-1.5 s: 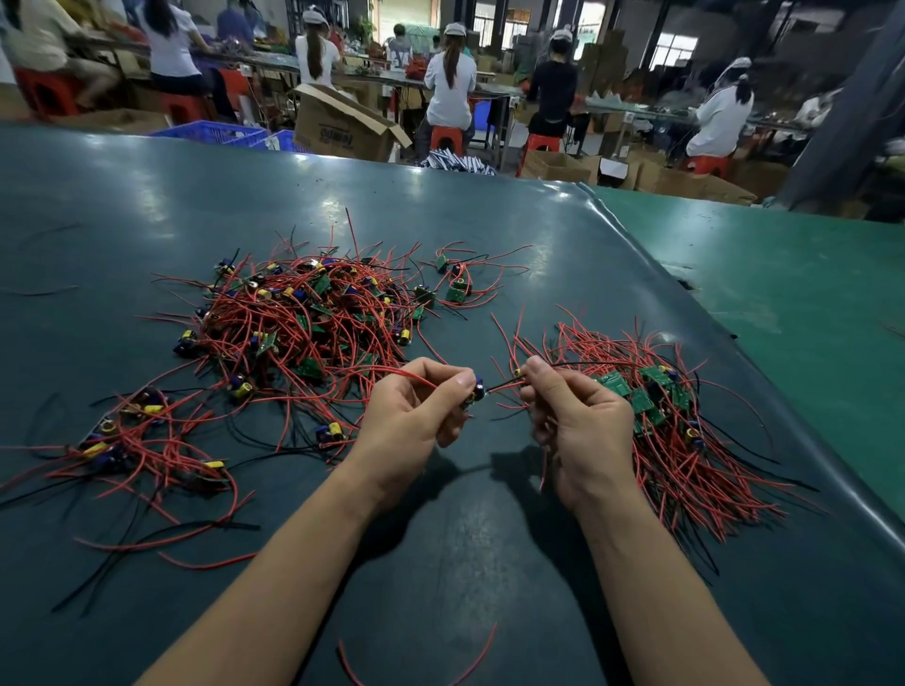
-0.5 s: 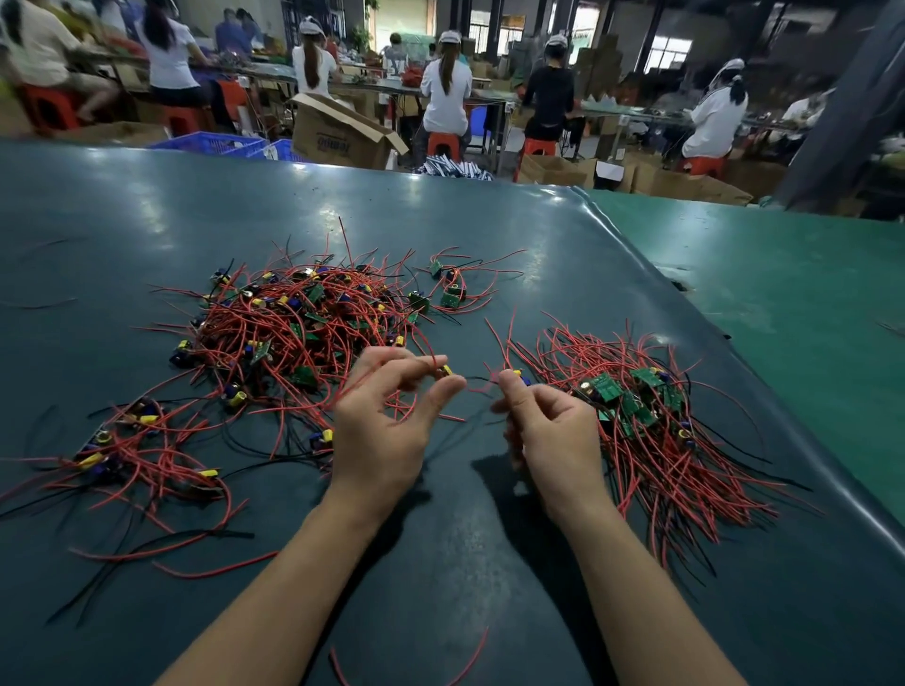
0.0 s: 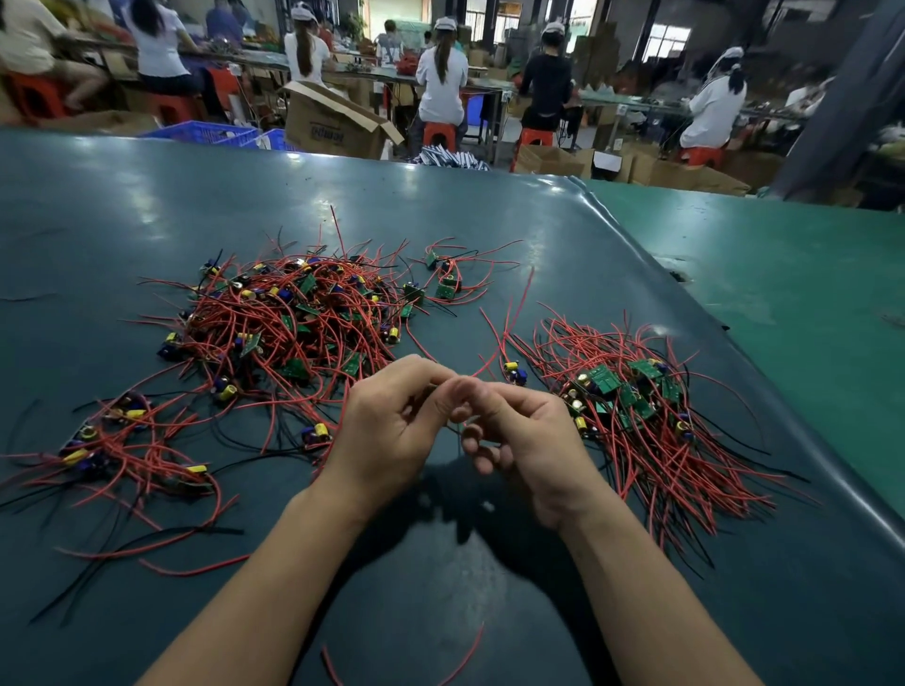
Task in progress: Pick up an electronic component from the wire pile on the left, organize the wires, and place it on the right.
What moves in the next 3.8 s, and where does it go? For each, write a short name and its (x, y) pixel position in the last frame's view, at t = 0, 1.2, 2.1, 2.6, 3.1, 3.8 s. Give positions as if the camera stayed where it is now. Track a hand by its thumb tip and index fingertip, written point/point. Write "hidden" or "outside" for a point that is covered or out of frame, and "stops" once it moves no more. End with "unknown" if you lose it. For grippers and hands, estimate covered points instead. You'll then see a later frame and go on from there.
small green circuit board with red and black wires: (464, 403) (466, 378) (442, 265) (465, 262) stops
small green circuit board with red and black wires: (296, 369) (296, 369) (296, 369) (292, 369) (309, 290) (456, 358)
right hand: (465, 392)/(446, 403) (465, 401)/(464, 387) (449, 261)/(446, 258) (312, 373)/(317, 365) (308, 301)/(331, 313) (461, 381)/(458, 360)

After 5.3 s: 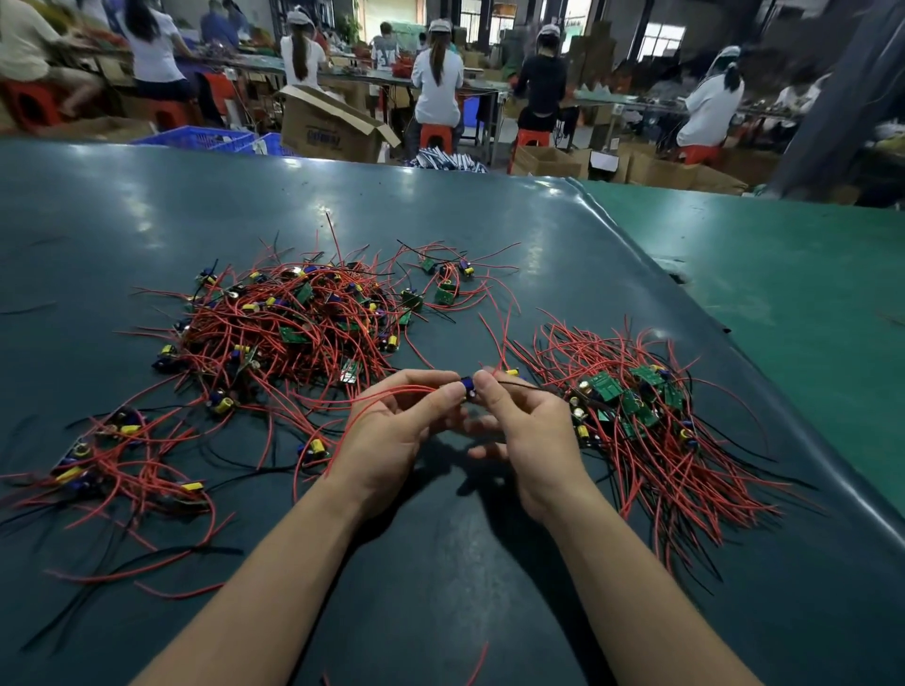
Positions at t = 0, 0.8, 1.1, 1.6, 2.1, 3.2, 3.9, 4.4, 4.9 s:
small green circuit board with red and black wires: (468, 388) (456, 379) (468, 390) (464, 384) (451, 375) (466, 388) (459, 401) (412, 357) (486, 384)
left hand: (460, 395)/(460, 381) (446, 385)/(452, 366) (454, 392)/(463, 375) (456, 388)/(460, 378) (441, 376)/(444, 369) (470, 404)/(465, 365) (465, 414)/(459, 386) (419, 370)/(407, 338) (444, 390)/(440, 370)
right hand: (473, 377)/(465, 373) (488, 365)/(480, 392) (487, 373)/(467, 386) (490, 374)/(485, 379) (574, 356)/(562, 359) (482, 371)/(472, 375) (574, 346)/(555, 357) (519, 349)/(496, 388) (493, 372)/(488, 396)

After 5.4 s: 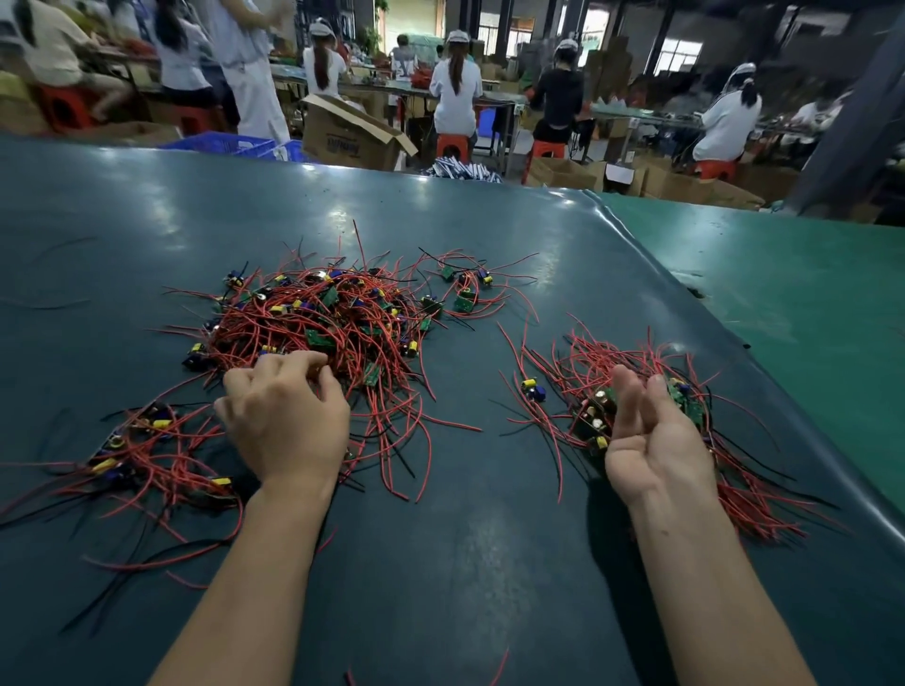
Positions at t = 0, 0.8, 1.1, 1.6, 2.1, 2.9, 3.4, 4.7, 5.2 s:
small green circuit board with red and black wires: hidden (271, 369) (316, 375) (402, 386) (509, 400) (476, 387) (482, 389) (485, 387) (471, 380)
left hand: (321, 370)/(314, 361) (282, 368)/(258, 361) (269, 353)/(259, 344) (400, 363)/(408, 340) (481, 408)/(513, 399) (483, 392)/(480, 375) (495, 402)/(497, 374) (500, 405)/(494, 378) (483, 391)/(477, 368)
right hand: (649, 370)/(632, 375) (546, 374)/(529, 389) (541, 377)/(524, 391) (475, 397)/(454, 425) (509, 393)/(490, 387) (511, 387)/(511, 392) (514, 381)/(508, 383) (590, 366)/(568, 367) (658, 370)/(625, 375)

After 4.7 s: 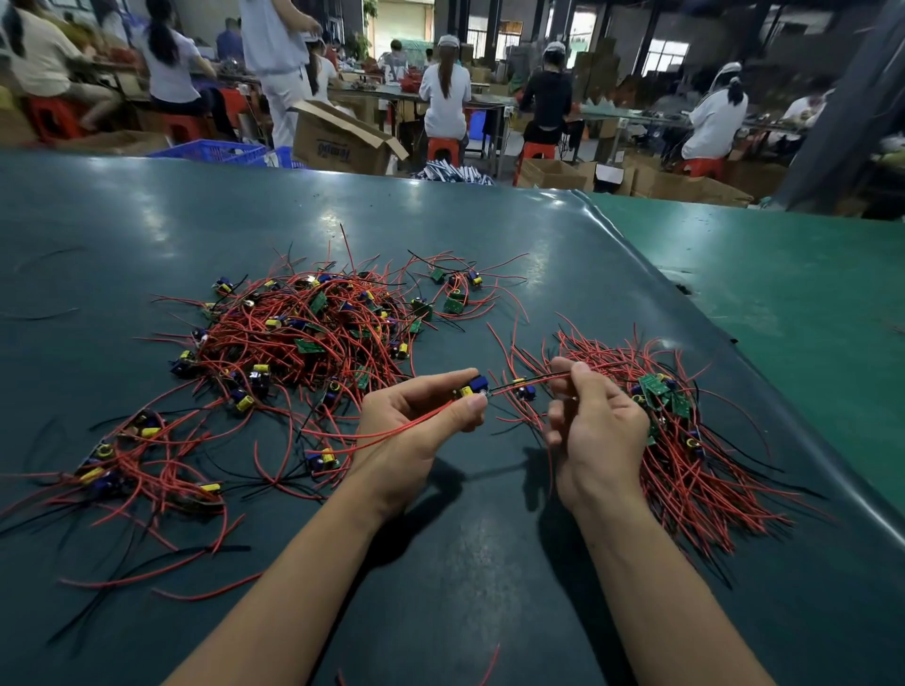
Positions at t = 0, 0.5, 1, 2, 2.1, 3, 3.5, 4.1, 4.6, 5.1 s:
small green circuit board with red and black wires: (472, 386) (457, 380) (441, 381) (474, 383) (470, 379) (459, 377) (446, 364) (499, 382) hidden hidden
left hand: (487, 404)/(480, 377) (469, 390)/(463, 368) (434, 407)/(441, 358) (464, 392)/(456, 380) (458, 390)/(450, 378) (445, 388)/(441, 376) (430, 376)/(431, 365) (446, 378)/(469, 383) (397, 373)/(386, 363) (315, 377)/(303, 375)
right hand: (576, 364)/(554, 365) (642, 366)/(610, 372) (447, 416)/(451, 365) (499, 386)/(486, 384) (494, 386)/(483, 381) (607, 359)/(583, 367) (499, 404)/(490, 379) (494, 383)/(490, 408) (597, 356)/(559, 374) (553, 358)/(526, 378)

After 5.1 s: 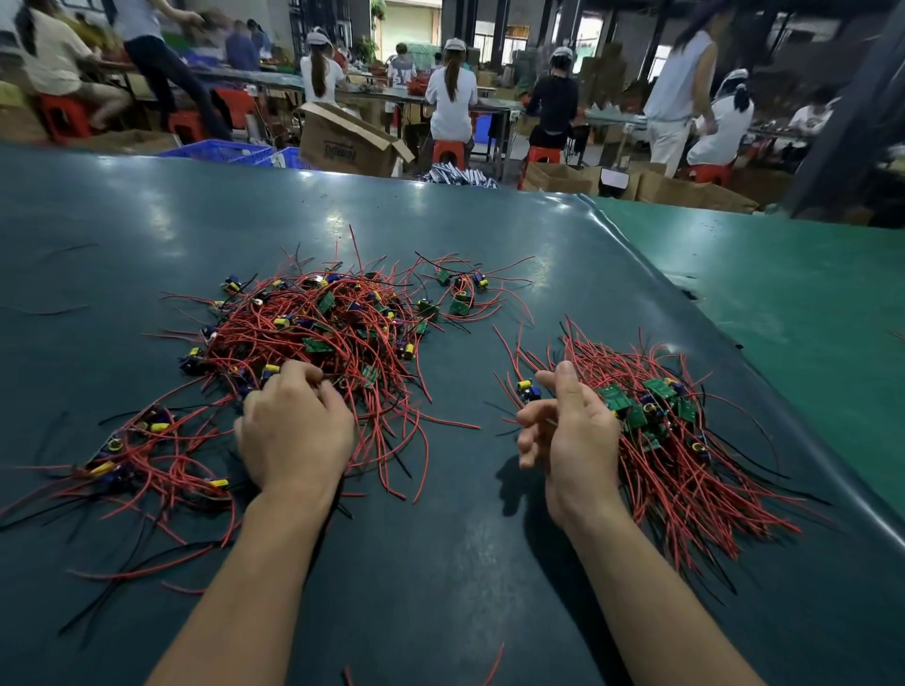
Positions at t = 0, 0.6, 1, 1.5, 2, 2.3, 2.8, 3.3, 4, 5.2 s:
small green circuit board with red and black wires: hidden (331, 397) (323, 325) (473, 409) (468, 432) (528, 380) (467, 404) (477, 402) (456, 387) (479, 434)
left hand: (323, 376)/(312, 374) (337, 392)/(322, 381) (331, 332)/(312, 330) (490, 429)/(481, 435) (480, 443)/(474, 413) (407, 348)/(399, 342) (475, 402)/(480, 402) (482, 407)/(485, 399) (459, 388)/(467, 389) (482, 404)/(500, 458)
right hand: (561, 361)/(534, 380) (545, 369)/(517, 387) (538, 368)/(511, 391) (481, 398)/(465, 410) (471, 424)/(477, 422) (538, 376)/(545, 374) (504, 394)/(511, 401) (491, 397)/(490, 408) (570, 371)/(547, 391) (497, 403)/(469, 409)

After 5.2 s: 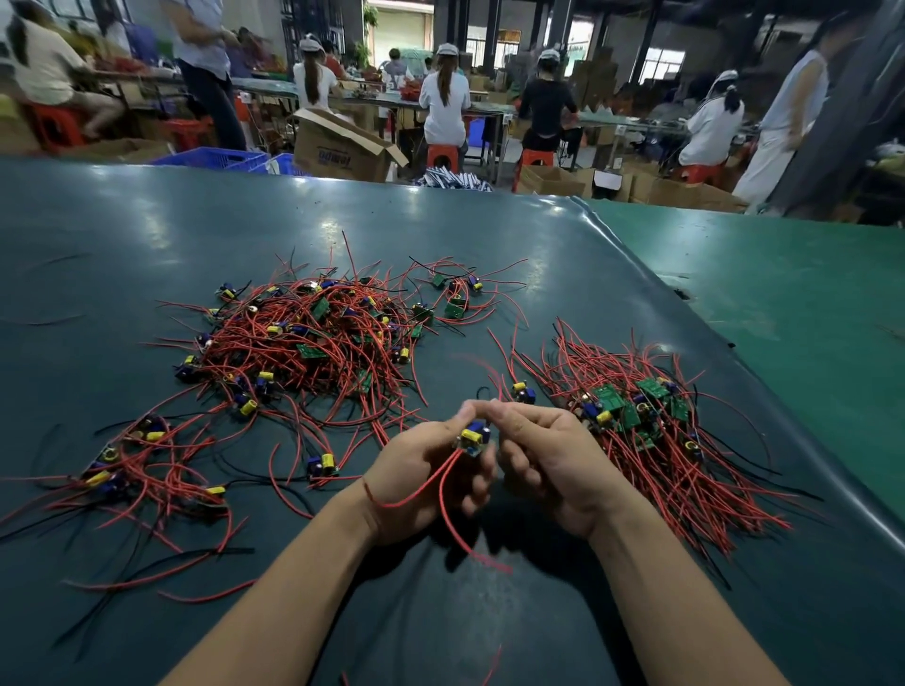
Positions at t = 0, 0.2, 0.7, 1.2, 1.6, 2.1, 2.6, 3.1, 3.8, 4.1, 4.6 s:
small green circuit board with red and black wires: (474, 437) (473, 445) (478, 461) (458, 469) (458, 473) (452, 465) (463, 479) (465, 467) (613, 394) stops
left hand: (476, 407)/(495, 460) (486, 414)/(495, 466) (484, 436)/(514, 463) (486, 422)/(490, 445) (495, 435)/(494, 460) (480, 421)/(485, 444) (498, 436)/(501, 464) (478, 414)/(486, 422) (391, 364)/(409, 372) (380, 398)/(369, 385) (353, 382)/(349, 371)
right hand: (491, 406)/(463, 412) (492, 403)/(473, 410) (511, 386)/(503, 390) (496, 401)/(489, 407) (533, 385)/(534, 379) (527, 373)/(502, 396) (564, 370)/(560, 373) (456, 447)/(461, 473) (577, 374)/(574, 372) (562, 385)/(564, 370) (535, 390)/(525, 378)

